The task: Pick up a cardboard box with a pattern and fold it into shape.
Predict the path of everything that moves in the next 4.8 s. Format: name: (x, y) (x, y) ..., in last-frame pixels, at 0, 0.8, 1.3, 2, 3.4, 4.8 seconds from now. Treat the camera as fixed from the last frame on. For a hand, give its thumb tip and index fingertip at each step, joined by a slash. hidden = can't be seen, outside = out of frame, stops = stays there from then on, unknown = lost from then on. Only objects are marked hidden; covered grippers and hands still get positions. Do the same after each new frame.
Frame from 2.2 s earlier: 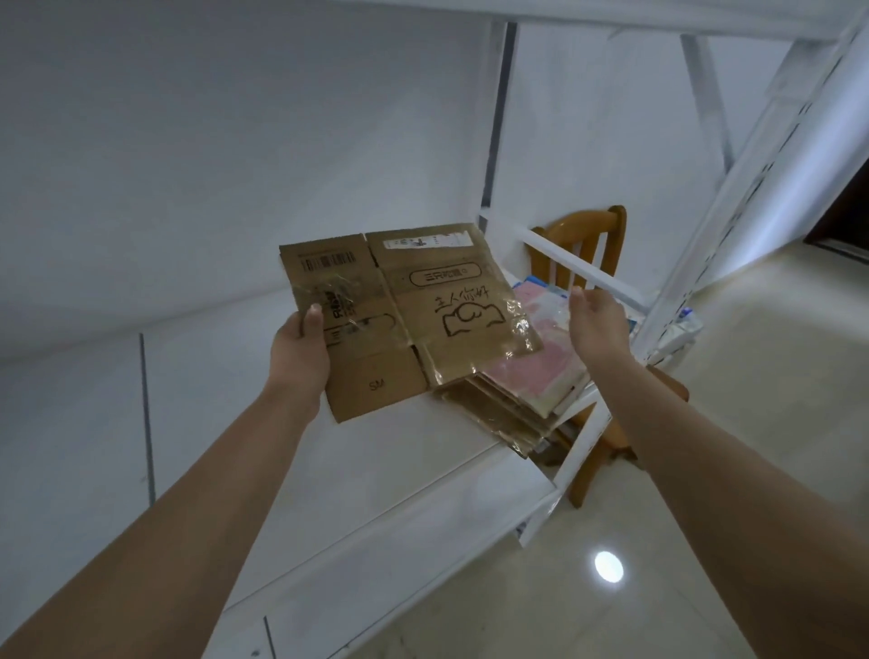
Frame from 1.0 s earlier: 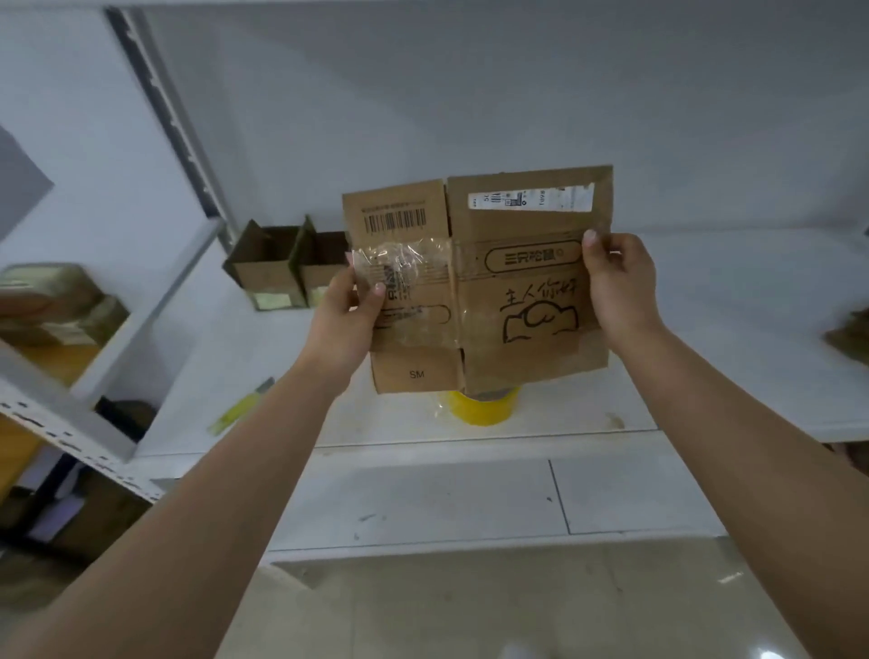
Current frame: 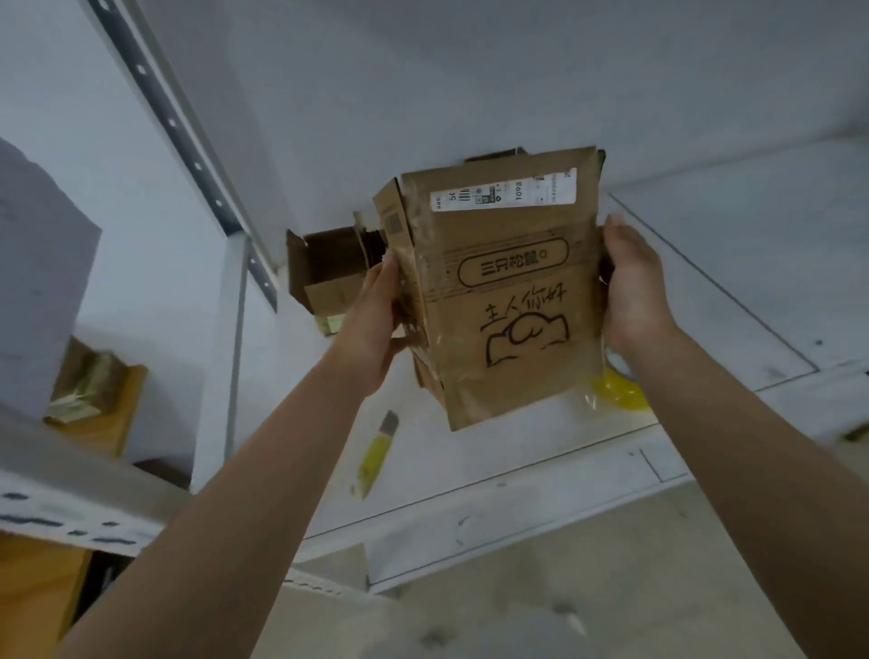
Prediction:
brown printed cardboard box: (500, 288) (512, 353) (508, 364) (504, 362) (502, 365) (507, 373)
yellow roll of packing tape: (625, 380) (625, 380) (625, 380) (625, 380) (625, 380) (642, 371)
left hand: (393, 250)/(417, 259) (434, 308)/(473, 317) (450, 323)/(449, 293) (442, 324)/(443, 278) (402, 258)/(427, 260) (472, 316)/(484, 305)
right hand: (609, 211)/(570, 244) (614, 323)/(602, 308) (576, 315)/(580, 282) (646, 291)/(572, 284) (570, 306)/(573, 297) (644, 406)/(632, 370)

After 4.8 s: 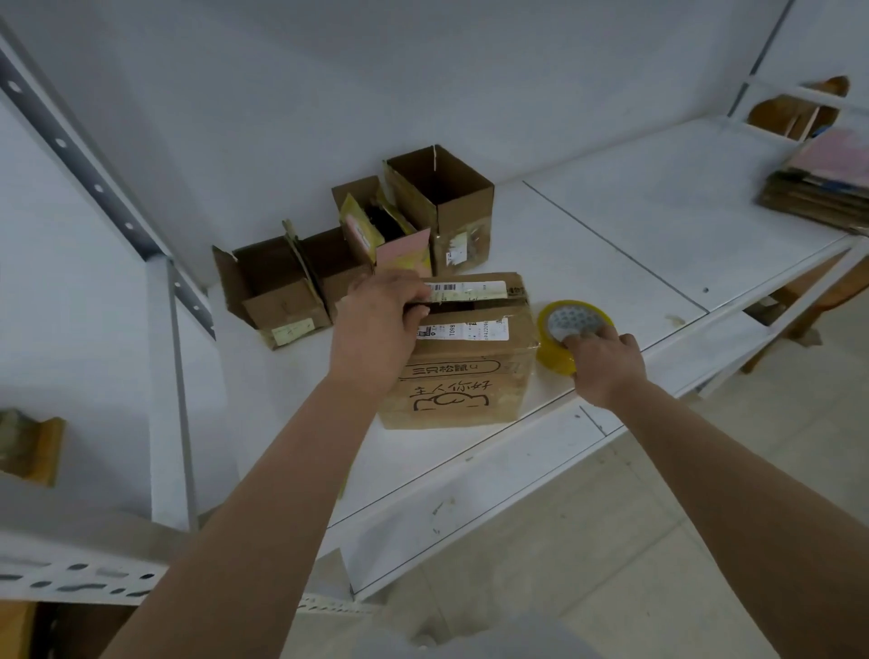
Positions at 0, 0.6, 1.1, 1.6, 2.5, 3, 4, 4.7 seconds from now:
yellow roll of packing tape: (574, 336) (562, 231) (452, 270) (444, 269) (478, 266) (445, 272) stops
left hand: (419, 306)/(429, 295) (457, 282)/(439, 263) (401, 233)/(419, 217) (364, 238)/(378, 210) (334, 257)/(324, 241) (327, 300)/(316, 288) (366, 345)/(370, 335) (456, 353)/(428, 258)
right hand: (580, 366)/(566, 336) (551, 210)/(556, 223) (434, 259)/(422, 254) (454, 277)/(450, 270) (467, 223)/(454, 241) (400, 227)/(411, 245) (404, 222)/(415, 239) (467, 227)/(455, 262)

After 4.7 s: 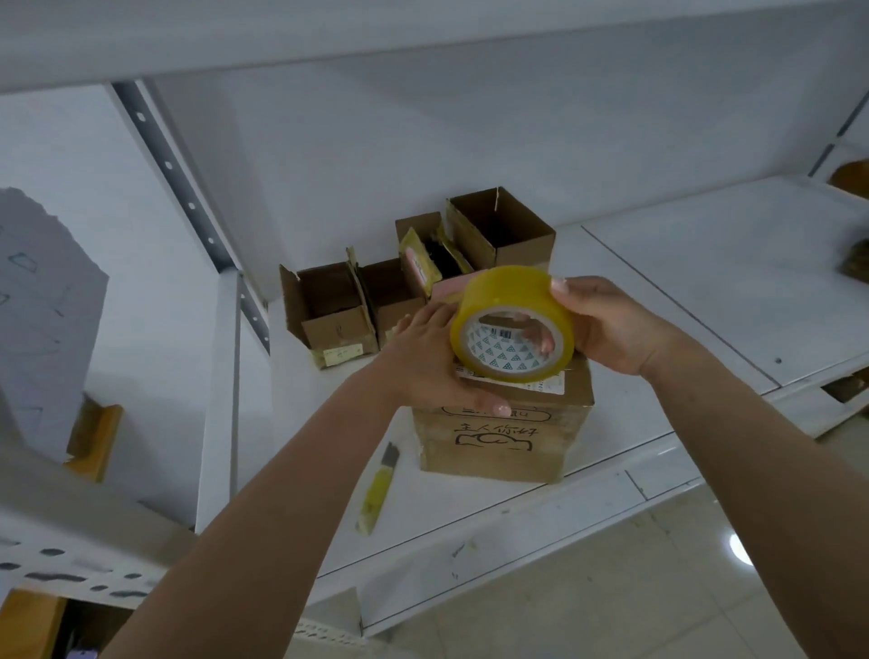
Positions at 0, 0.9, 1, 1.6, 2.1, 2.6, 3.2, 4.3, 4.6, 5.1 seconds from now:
brown printed cardboard box: (500, 412) (501, 404) (501, 405) (492, 399) (492, 399) (489, 399) (487, 400) (473, 393) stops
yellow roll of packing tape: (512, 326) (635, 421) (635, 423) (626, 421) (626, 424) (622, 441) (658, 466) (671, 495) (675, 469) (640, 427)
yellow utility knife: (377, 489) (377, 489) (377, 489) (377, 489) (347, 433) (579, 338) (573, 342) (574, 339) (578, 334) (527, 391)
left hand: (508, 404)/(485, 301) (505, 406)/(481, 308) (509, 410)/(480, 303) (379, 366)/(372, 348) (342, 440)/(342, 453) (583, 342)/(586, 353) (577, 332)/(569, 372) (574, 360)/(553, 344) (581, 388)/(559, 322) (508, 424)/(544, 391)
right hand: (537, 282)/(518, 314) (583, 354)/(616, 393) (585, 352)/(610, 392) (583, 350)/(615, 395) (584, 350)/(608, 393) (601, 386)/(596, 391) (601, 407)/(603, 412) (641, 411)/(632, 434) (661, 381)/(648, 398) (636, 339)/(621, 359)

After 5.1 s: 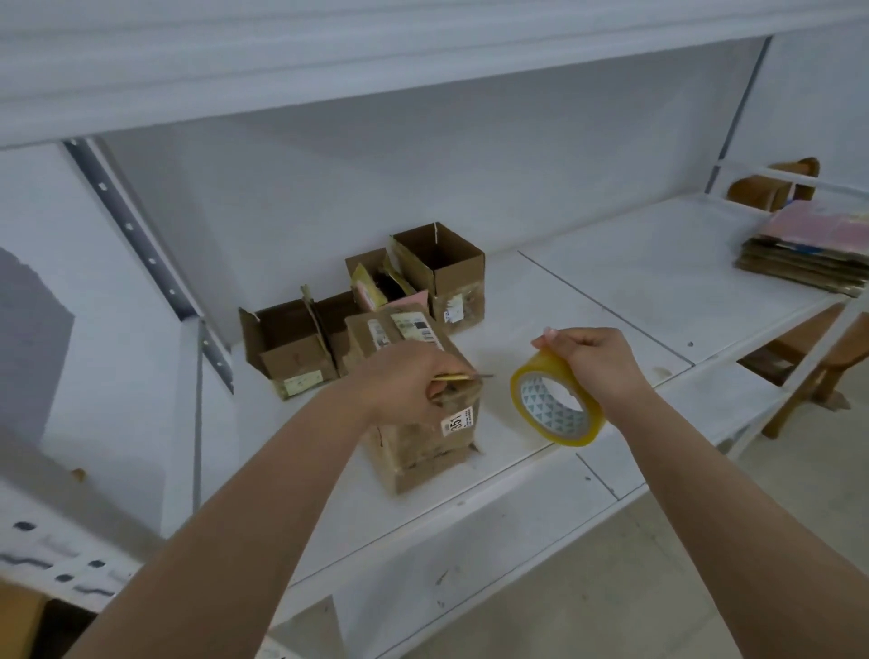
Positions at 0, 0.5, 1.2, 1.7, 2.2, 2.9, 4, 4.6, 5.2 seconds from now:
yellow roll of packing tape: (557, 399) (522, 388) (486, 408) (547, 398) (529, 409) (503, 437) (530, 443) (555, 433) (556, 446)
yellow utility knife: (455, 378) (378, 332) (360, 344) (281, 412) (292, 413) (337, 436) (439, 335) (473, 383) (467, 372)
left hand: (445, 411)/(475, 380) (402, 311)/(420, 319) (406, 335)/(392, 362) (321, 390)/(314, 420) (321, 400)/(320, 433) (355, 421)/(362, 460) (443, 335)/(438, 378) (461, 382)/(450, 389) (455, 402)/(441, 373)
right hand: (543, 325)/(533, 344) (478, 315)/(469, 333) (447, 344)/(440, 347) (481, 356)/(498, 358) (467, 373)/(489, 377) (455, 388)/(469, 397) (478, 398)/(478, 400) (498, 378)/(495, 387) (513, 389)/(506, 401)

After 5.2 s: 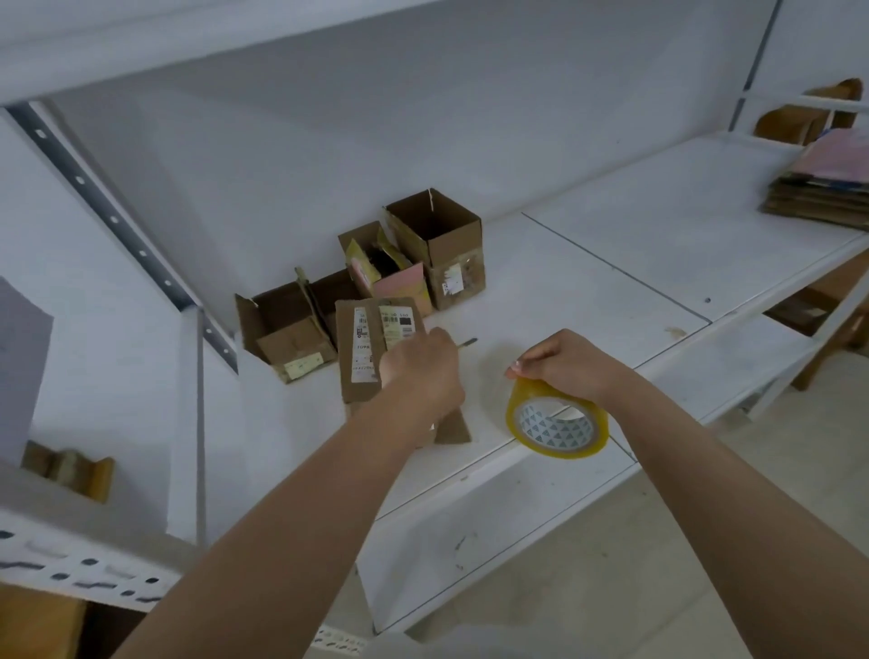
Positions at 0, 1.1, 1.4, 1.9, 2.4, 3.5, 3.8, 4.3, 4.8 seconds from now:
brown printed cardboard box: (394, 374) (403, 386) (427, 370) (432, 367) (407, 371) (407, 371) (407, 371) (414, 365) (402, 367)
yellow roll of packing tape: (557, 419) (546, 399) (567, 388) (575, 397) (535, 373) (557, 376) (536, 404) (527, 410) (517, 415)
yellow utility knife: (459, 348) (401, 327) (383, 320) (421, 361) (432, 301) (283, 392) (334, 416) (369, 430) (447, 304)
left hand: (450, 379)/(436, 350) (431, 374)/(373, 311) (411, 388)/(421, 290) (436, 392)/(440, 320) (494, 294)/(483, 324) (315, 377)/(313, 410) (354, 401)/(363, 433) (373, 413)/(388, 451) (440, 295)/(450, 324)
right hand: (510, 363)/(503, 375) (508, 342)/(502, 350) (532, 326)/(527, 333) (525, 339)/(518, 349) (476, 306)/(472, 323) (486, 337)/(505, 341) (475, 373)/(494, 374) (471, 374)/(486, 376) (465, 375)/(482, 381)

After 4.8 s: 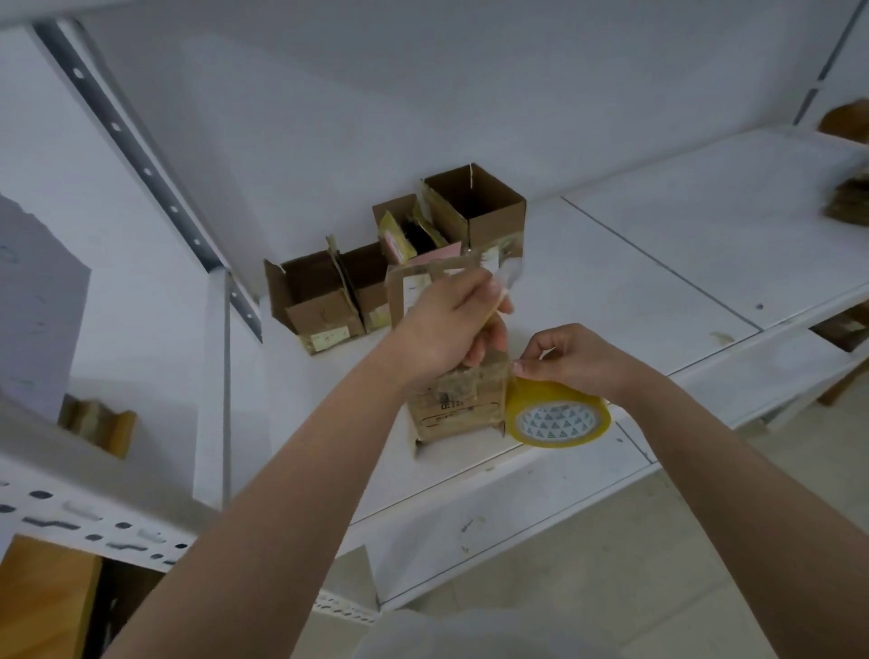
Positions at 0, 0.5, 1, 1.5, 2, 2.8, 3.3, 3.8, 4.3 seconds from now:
brown printed cardboard box: (448, 353) (446, 356) (460, 355) (480, 361) (487, 357) (481, 363) (482, 366) (489, 366) (471, 358)
yellow roll of packing tape: (557, 412) (560, 406) (588, 417) (631, 415) (644, 413) (629, 425) (633, 420) (672, 422) (648, 405)
yellow utility knife: (498, 289) (478, 316) (496, 334) (547, 327) (568, 357) (550, 344) (560, 351) (570, 346) (530, 322)
left hand: (493, 279)/(500, 311) (489, 310)/(490, 345) (503, 331)/(501, 360) (553, 325)/(554, 356) (574, 351)/(549, 372) (553, 338)/(528, 368) (563, 347)/(532, 371) (581, 341)/(543, 366) (531, 358)/(516, 335)
right hand: (504, 364)/(521, 372) (531, 362)/(524, 361) (534, 372)/(533, 369) (580, 363)/(575, 367) (588, 359)/(587, 367) (577, 371)/(582, 377) (590, 361)/(587, 366) (638, 354)/(629, 364) (621, 338)/(611, 347)

